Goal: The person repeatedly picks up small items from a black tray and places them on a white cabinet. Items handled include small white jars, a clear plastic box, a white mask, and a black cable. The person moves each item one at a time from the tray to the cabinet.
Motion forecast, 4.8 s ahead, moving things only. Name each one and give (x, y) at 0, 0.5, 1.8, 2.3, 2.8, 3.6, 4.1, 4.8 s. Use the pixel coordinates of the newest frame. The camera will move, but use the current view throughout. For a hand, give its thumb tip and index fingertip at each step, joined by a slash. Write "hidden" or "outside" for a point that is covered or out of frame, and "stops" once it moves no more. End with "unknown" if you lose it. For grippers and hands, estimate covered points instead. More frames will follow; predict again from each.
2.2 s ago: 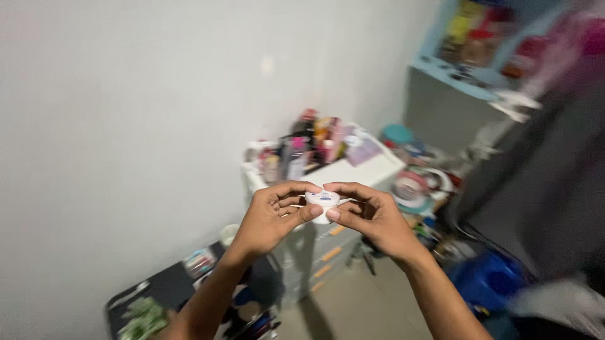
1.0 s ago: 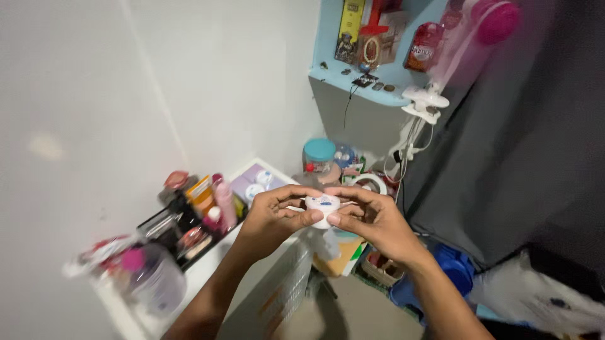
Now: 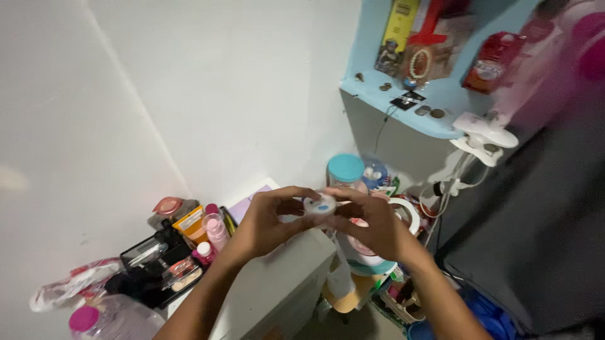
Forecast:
small white jar with blue logo: (320, 207) (282, 223) (278, 219) stops
left hand: (316, 222)/(318, 197) (278, 237)/(278, 214) (274, 230)/(274, 222) (290, 235)/(285, 205) (279, 252)/(277, 211) outside outside unknown
right hand: (334, 223)/(327, 192) (290, 230)/(280, 210) (287, 231)/(281, 211) (302, 232)/(301, 197) (333, 254)/(327, 201) outside/(249, 335) outside outside

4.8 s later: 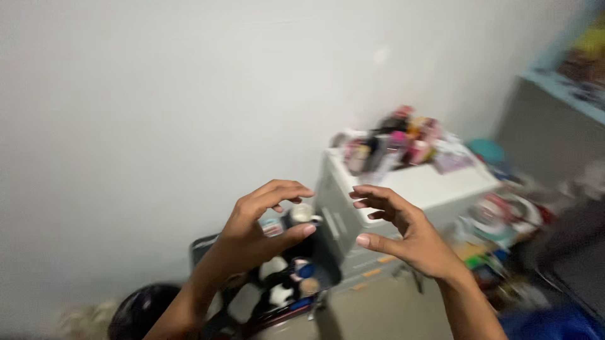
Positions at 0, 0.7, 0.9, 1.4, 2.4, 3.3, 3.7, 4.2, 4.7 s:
clear plastic box with blue handle: (271, 227) (271, 227) (271, 227) (271, 227) (277, 228) (273, 208) (284, 209) (323, 212) (464, 256)
left hand: (309, 234)/(310, 198) (243, 243)/(233, 211) (254, 242)/(243, 216) (267, 244)/(257, 222) (277, 240)/(268, 222) (270, 232)/(262, 188) (280, 234)/(267, 187) (317, 241)/(304, 184) (444, 282)/(450, 218)
right hand: (359, 239)/(355, 190) (293, 234)/(283, 198) (294, 234)/(285, 203) (282, 241)/(283, 220) (278, 243)/(283, 217) (291, 229)/(290, 188) (302, 229)/(300, 187) (338, 235)/(341, 188) (473, 288)/(490, 240)

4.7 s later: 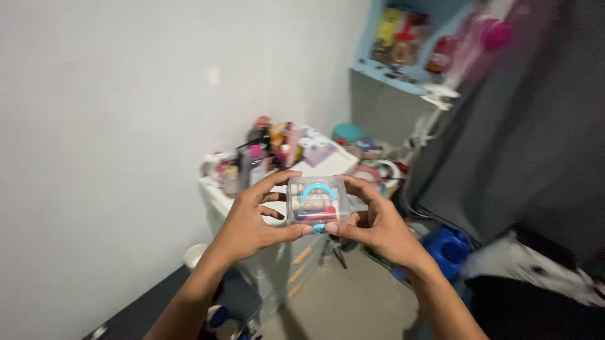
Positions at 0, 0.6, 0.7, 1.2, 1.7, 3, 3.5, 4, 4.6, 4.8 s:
clear plastic box with blue handle: (317, 202) (355, 191) (354, 182) (363, 131) (364, 117) (301, 171) stops
left hand: (307, 232)/(299, 175) (346, 210)/(343, 164) (347, 200)/(343, 156) (361, 142)/(354, 110) (365, 125)/(355, 100) (303, 183)/(287, 162) (307, 173)/(288, 156) (308, 171)/(288, 157) (312, 169)/(288, 153) (317, 160)/(299, 145)
right hand: (333, 226)/(338, 180) (367, 210)/(374, 173) (365, 199)/(371, 166) (375, 141)/(375, 119) (376, 127)/(373, 103) (312, 173)/(307, 154) (315, 170)/(310, 152) (316, 172)/(310, 155) (317, 170)/(311, 152) (327, 155)/(318, 137)

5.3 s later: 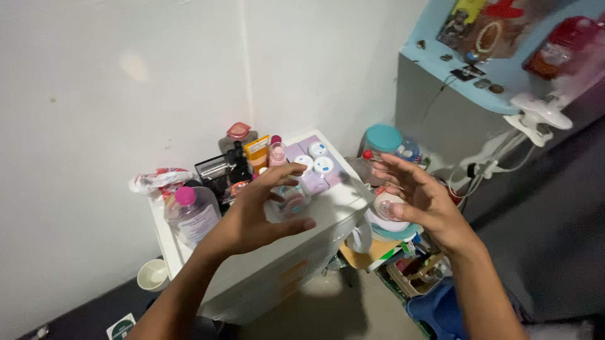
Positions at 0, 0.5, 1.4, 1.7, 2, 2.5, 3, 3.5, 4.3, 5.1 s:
left hand: (311, 226)/(304, 165) (309, 221)/(307, 164) outside/(223, 259) outside outside outside outside outside outside outside
right hand: (391, 209)/(385, 157) (390, 224)/(386, 171) outside/(336, 276) outside outside outside outside outside outside outside

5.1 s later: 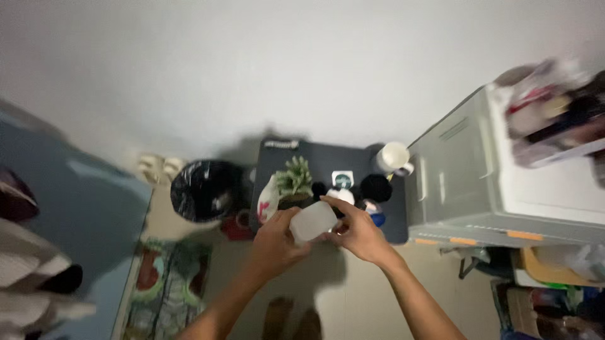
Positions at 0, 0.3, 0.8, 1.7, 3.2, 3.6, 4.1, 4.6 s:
frosted plastic container with black label: (313, 222) (343, 206) (521, 229) outside outside outside outside outside
left hand: (311, 245)/(298, 210) (335, 241)/(326, 187) (492, 287)/(501, 171) outside outside outside outside outside
right hand: (327, 238)/(324, 197) (364, 233)/(362, 179) (558, 299)/(547, 175) outside outside outside outside outside

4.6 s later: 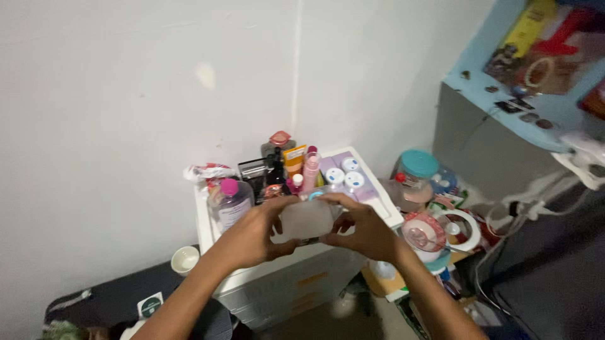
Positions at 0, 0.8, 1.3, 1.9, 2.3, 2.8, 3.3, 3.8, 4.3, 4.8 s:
frosted plastic container with black label: (306, 220) (295, 216) (294, 210) (287, 213) stops
left hand: (297, 248)/(297, 201) (278, 233)/(279, 204) (277, 224)/(280, 198) (290, 228)/(283, 194) (294, 228)/(287, 182) (293, 232)/(284, 184) (291, 245)/(287, 196) (242, 284)/(247, 227) outside/(119, 292) outside
right hand: (322, 242)/(319, 198) (306, 230)/(299, 199) (304, 222)/(298, 192) (303, 224)/(296, 182) (339, 226)/(336, 174) (352, 226)/(347, 178) (350, 238)/(346, 189) (319, 279)/(325, 220) outside/(219, 279) outside/(84, 314)

